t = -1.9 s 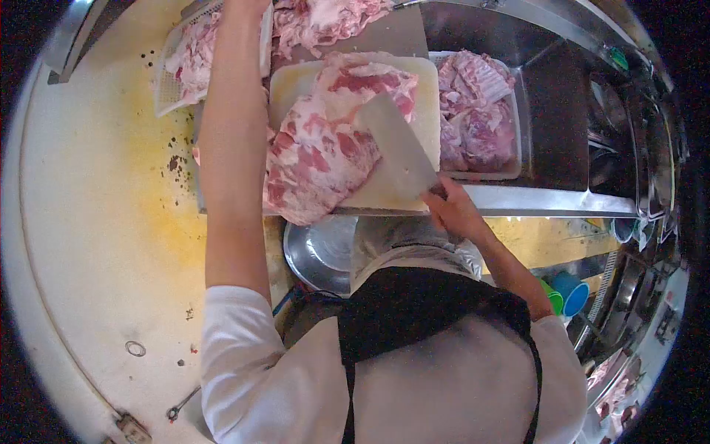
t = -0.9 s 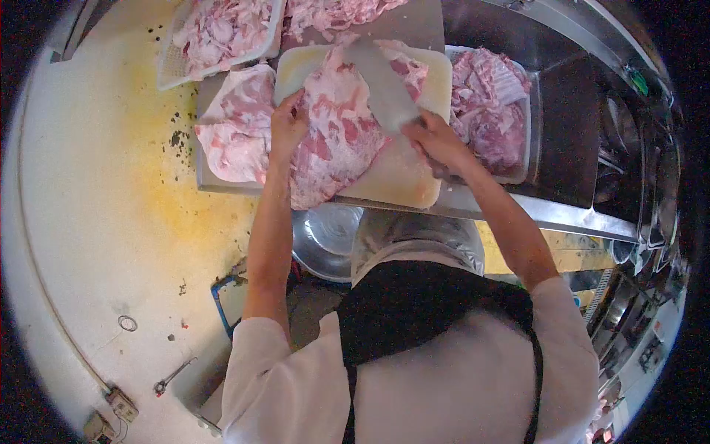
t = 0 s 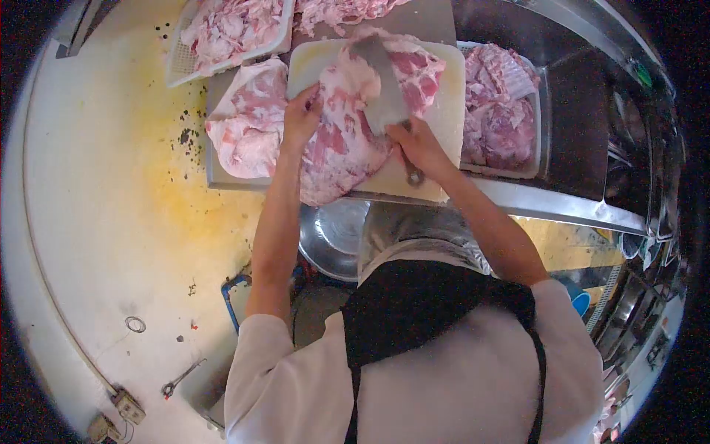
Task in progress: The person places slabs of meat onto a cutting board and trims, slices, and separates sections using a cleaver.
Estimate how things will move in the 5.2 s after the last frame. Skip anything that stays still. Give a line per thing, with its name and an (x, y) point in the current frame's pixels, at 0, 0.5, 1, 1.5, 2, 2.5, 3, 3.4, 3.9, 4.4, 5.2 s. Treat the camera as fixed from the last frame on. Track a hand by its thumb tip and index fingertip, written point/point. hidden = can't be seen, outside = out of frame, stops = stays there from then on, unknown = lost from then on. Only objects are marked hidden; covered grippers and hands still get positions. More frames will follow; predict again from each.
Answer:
steel meat cleaver: (385, 91) (368, 95) (370, 114) (358, 117) (333, 155) (460, 116) (473, 124) (469, 135) (471, 139) (462, 156) (422, 150)
large pork rib slab: (353, 122) (348, 128) (347, 127) (337, 132) (347, 116) (367, 113) (386, 110) (362, 107) (359, 112) (368, 110) (514, 105)
strip of trimmed pork fat: hidden (344, 78) (341, 71) (316, 61) (275, 40) hidden hidden hidden hidden hidden hidden
left hand: (318, 103)/(317, 88) (316, 102)/(317, 87) (341, 70)/(332, 63) (311, 53)/(313, 44) (263, 45)/(263, 37) (276, 15)/(270, 4) (426, 55)/(423, 36) (313, 109)/(304, 97) (304, 145)/(284, 137) (300, 133)/(288, 129) outside
right hand: (390, 131)/(390, 130) (365, 124)/(365, 127) (375, 148)/(380, 149) (366, 144)/(369, 141) (355, 189)/(359, 189) (465, 167)/(462, 167) (474, 170)/(476, 163) (478, 187)/(479, 178) (472, 194)/(477, 180) (476, 209)/(477, 200) (452, 194)/(445, 174)

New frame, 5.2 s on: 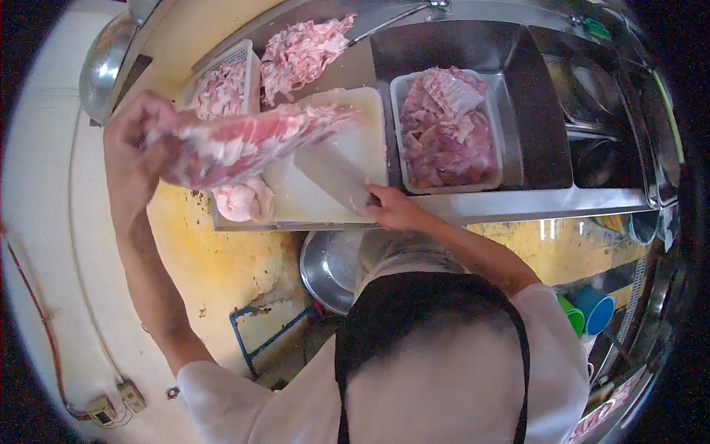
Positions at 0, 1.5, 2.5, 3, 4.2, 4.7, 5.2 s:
steel meat cleaver: (335, 181) (333, 157) (301, 148) (303, 150) (365, 189) (379, 199) (378, 167)
large pork rib slab: (250, 142) (248, 172) (245, 176) (229, 178) (202, 206) (229, 180) (216, 178)
small pork rib section: hidden hidden hidden hidden (301, 140) (301, 140) (316, 132)
left hand: (163, 148)/(170, 126) (319, 178)/(315, 166) (285, 162)/(270, 148) (273, 157)/(263, 148) (245, 181)/(243, 168) (246, 160)/(244, 154) (306, 170)/(306, 169)
right hand: (366, 212)/(364, 197) (358, 194)/(363, 183) (327, 173)/(334, 163) (329, 180)/(336, 167) (394, 235)/(404, 224) (402, 248)/(412, 240) (400, 221)/(409, 208)

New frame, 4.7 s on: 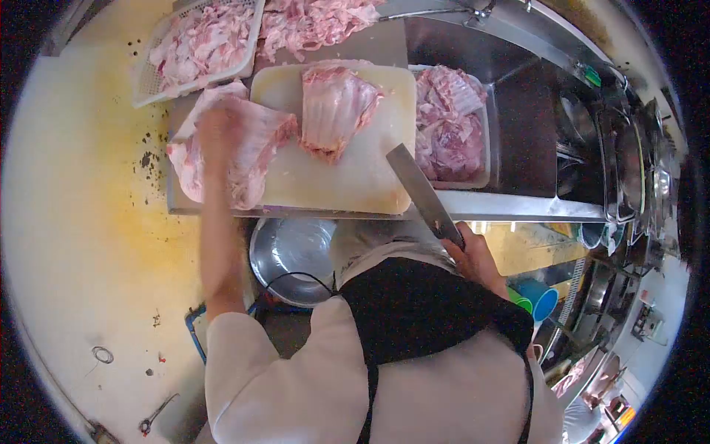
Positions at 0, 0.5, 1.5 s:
steel meat cleaver: (419, 191) (427, 157) (438, 185)
large pork rib slab: (246, 144) (278, 134) (278, 134)
small pork rib section: (337, 109) (350, 103) (345, 105)
left hand: (241, 121)/(238, 114) (330, 145)/(325, 144) (295, 126)/(296, 127)
right hand: (446, 244)/(453, 235) (447, 216)/(451, 203) (462, 237)/(465, 228)

